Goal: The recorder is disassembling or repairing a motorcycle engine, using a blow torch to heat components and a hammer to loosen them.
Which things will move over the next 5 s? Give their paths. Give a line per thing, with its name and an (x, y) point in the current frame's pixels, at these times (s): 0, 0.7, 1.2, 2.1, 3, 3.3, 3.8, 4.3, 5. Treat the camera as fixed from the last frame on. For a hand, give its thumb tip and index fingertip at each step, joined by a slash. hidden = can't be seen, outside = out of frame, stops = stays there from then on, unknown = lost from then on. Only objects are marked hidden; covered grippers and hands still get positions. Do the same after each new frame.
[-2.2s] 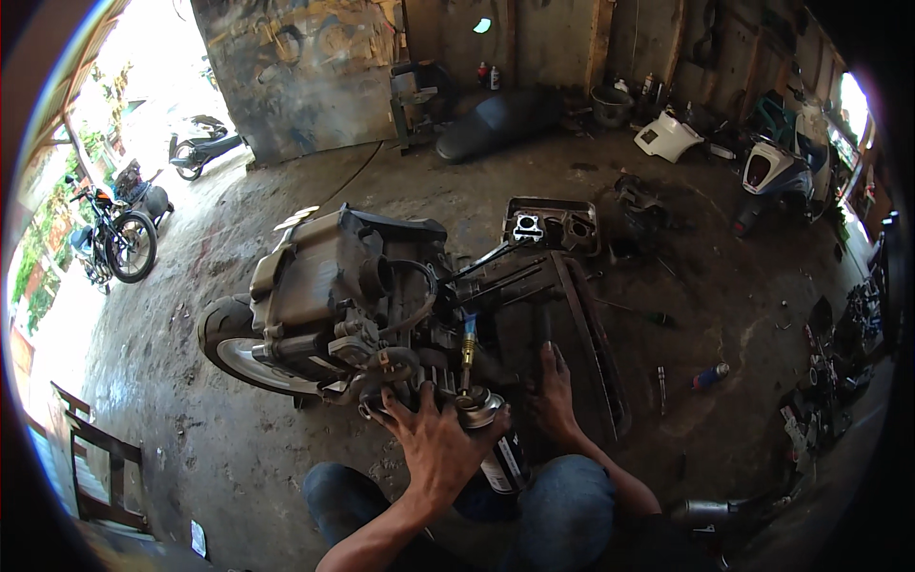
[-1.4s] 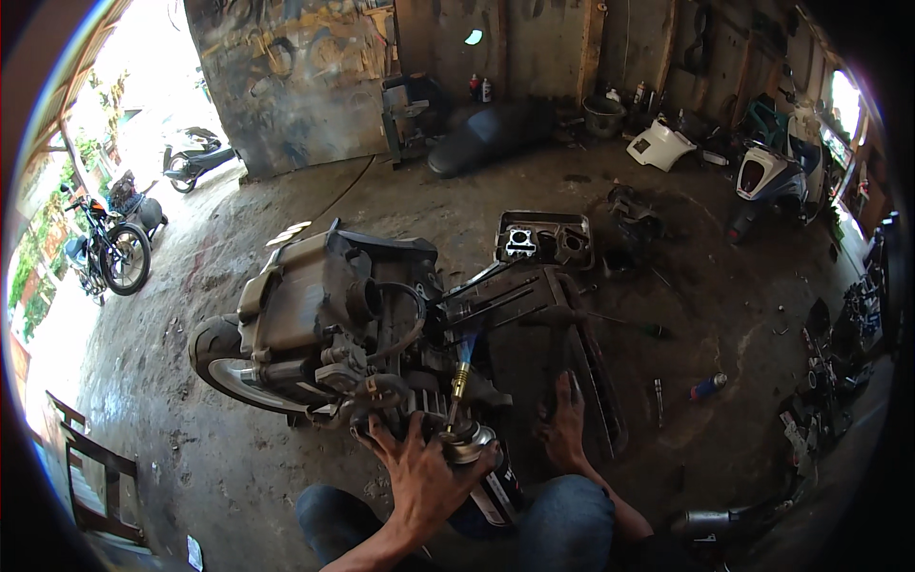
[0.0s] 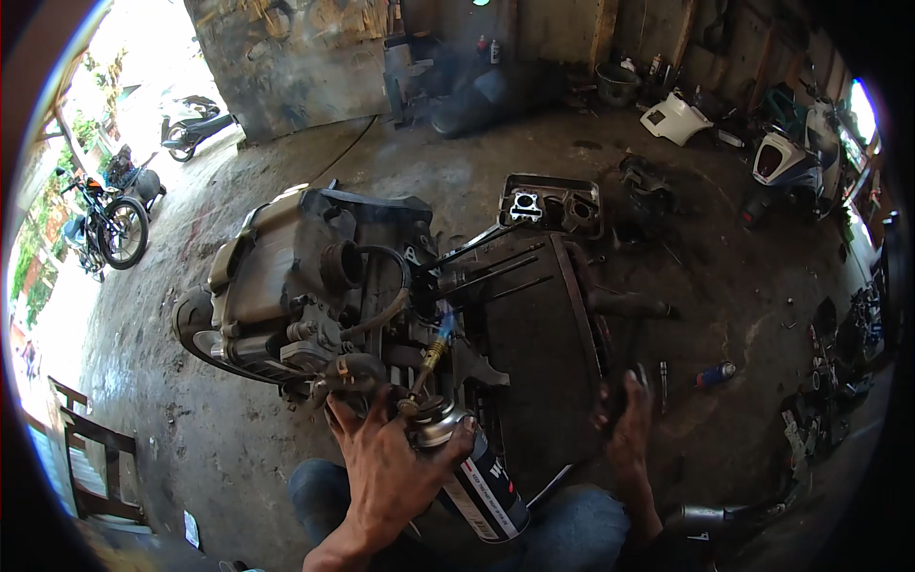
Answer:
blow torch with gas canister: (457, 455) (466, 443) (469, 441) stops
dark hammer: (629, 347) (565, 307) (556, 312) (576, 319) (549, 283) (559, 287) (544, 294) (548, 284) (542, 317)
left hand: (470, 428)/(429, 409) (475, 419)/(442, 397) (478, 417)/(450, 400) (475, 416)/(440, 395) (467, 416)/(429, 395) (473, 416)/(434, 395) stops
right hand: (633, 377)/(624, 373) (558, 333)/(545, 348) (560, 335)/(548, 351) (574, 337)/(564, 356) (545, 317)/(541, 332) (551, 320)/(546, 334) (546, 318)/(542, 334) (538, 313)/(534, 330) (559, 331)/(553, 342)

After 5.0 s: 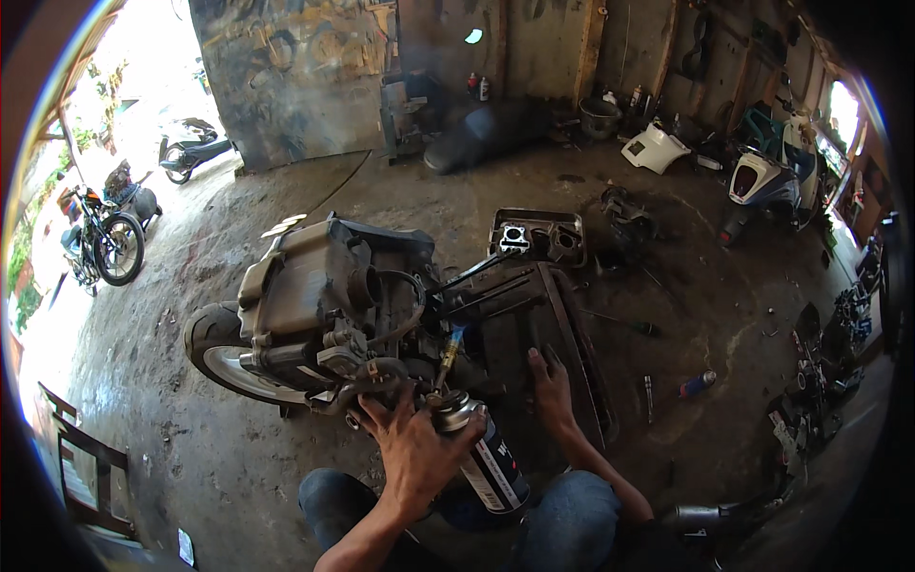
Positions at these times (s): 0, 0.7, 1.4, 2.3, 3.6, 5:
dark hammer: (530, 336) (525, 342) (524, 345) (551, 309) (535, 305) (585, 318)
right hand: (546, 346)/(542, 358) (543, 349)/(537, 364) (540, 352)/(530, 368) (561, 331)/(555, 347) (539, 331)/(534, 341) (589, 337)/(578, 344)

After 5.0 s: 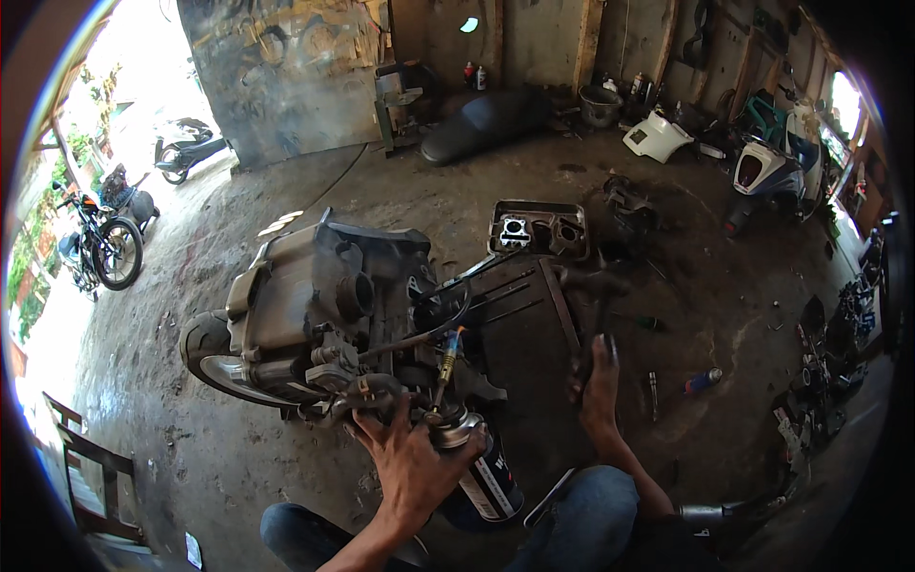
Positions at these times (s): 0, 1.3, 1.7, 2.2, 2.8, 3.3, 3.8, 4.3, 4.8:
dark hammer: (593, 319) (551, 403) stops
curved rubber hose: (466, 303) (410, 300) (435, 292) (423, 283) (422, 292) (426, 291) (346, 323) (335, 335) (332, 330)
left hand: (481, 437)/(445, 415) (495, 431)/(443, 393) (494, 431)/(443, 391) (496, 433)/(451, 396) stops
right hand: (597, 338)/(586, 344) (387, 298)/(371, 271) (420, 302)/(417, 280) (399, 297)/(391, 263) (412, 296)/(414, 271) (413, 301)/(428, 266) (365, 349)/(338, 320) (343, 353)/(321, 339) (320, 339)/(323, 312)

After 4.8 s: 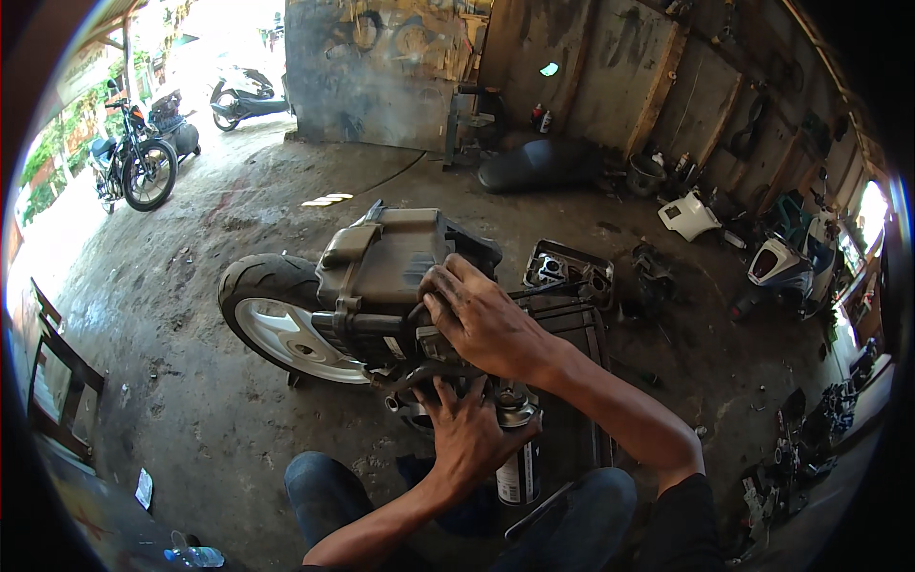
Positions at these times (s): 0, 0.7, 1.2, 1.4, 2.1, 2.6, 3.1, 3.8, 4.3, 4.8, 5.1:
dark hammer: (590, 404) (590, 404) (590, 404) (590, 404) (590, 404) (590, 404) (584, 406) (591, 351) (601, 354) (560, 362) (557, 364)
curved rubber hose: (426, 303) (428, 304) (430, 305) (429, 310) (440, 305) (462, 309) stops
left hand: (536, 428)/(492, 392) (535, 428)/(489, 389) (531, 427)/(493, 397) (530, 429)/(491, 396) (532, 429)/(493, 399) (530, 432)/(493, 403) (520, 427)/(484, 401) stops
right hand: (425, 306)/(430, 284) (426, 303)/(424, 297) (448, 306)/(434, 300) (464, 312)/(435, 305) (463, 313)/(442, 295) (657, 376)/(657, 366) (574, 434)/(604, 403) (572, 384)/(585, 369) (567, 382)/(579, 371) (547, 390)/(565, 376) (546, 388)/(563, 375)

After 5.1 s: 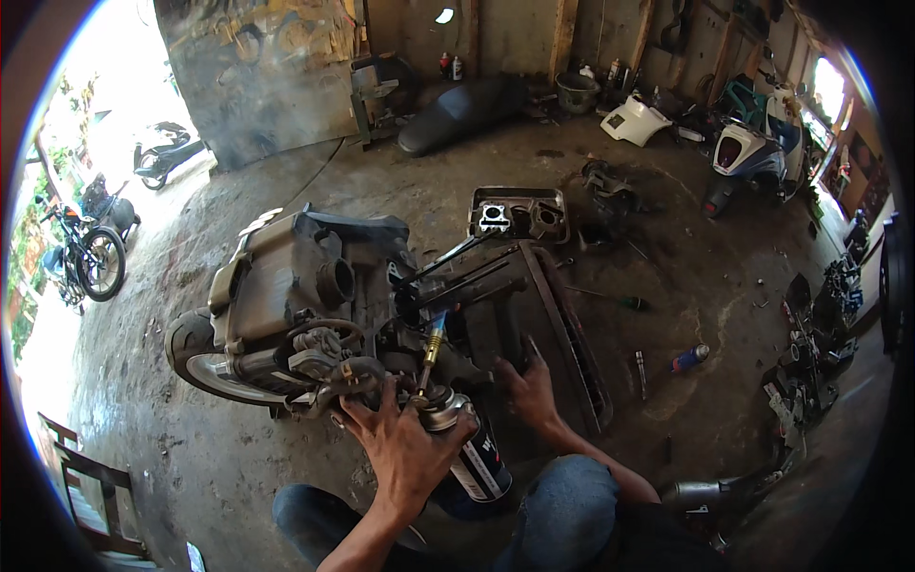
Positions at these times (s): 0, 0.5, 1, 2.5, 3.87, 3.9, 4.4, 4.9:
dark hammer: (508, 326) (521, 320) (558, 316) (528, 288) (509, 325) (505, 324) (549, 315) (505, 329)
right hand: (504, 355)/(524, 333) (506, 356)/(521, 337) (537, 350)/(551, 331) (521, 330)/(521, 314) (506, 354)/(516, 334) (509, 351)/(514, 336) (532, 343)/(532, 337) (510, 348)/(508, 340)

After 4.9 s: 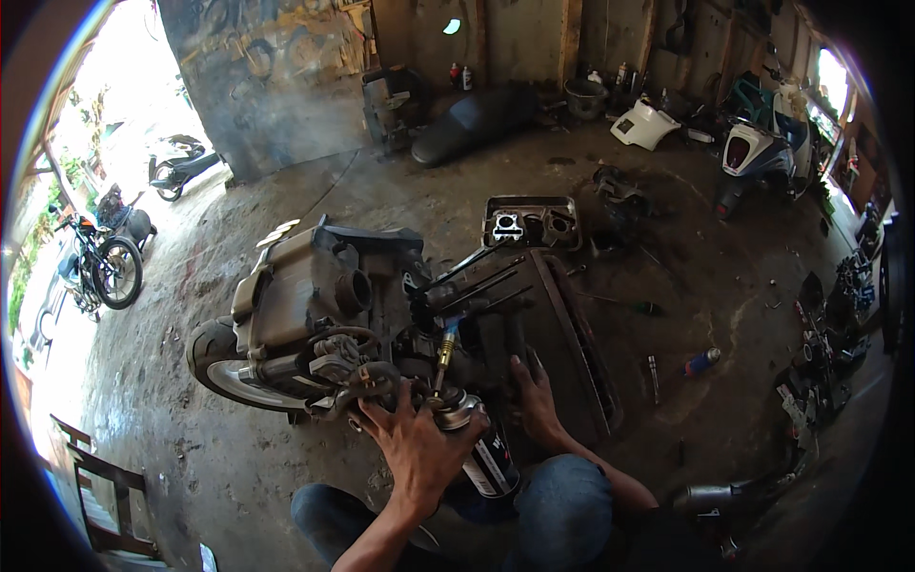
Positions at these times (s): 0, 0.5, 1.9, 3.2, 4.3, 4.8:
dark hammer: (515, 336) (562, 295) (541, 299) (570, 305) (507, 336) (538, 329)
right hand: (521, 354)/(520, 347) (562, 332)/(570, 309) (530, 343)/(541, 316) (559, 338)/(552, 335) (514, 357)/(528, 324) (531, 355)/(538, 329)

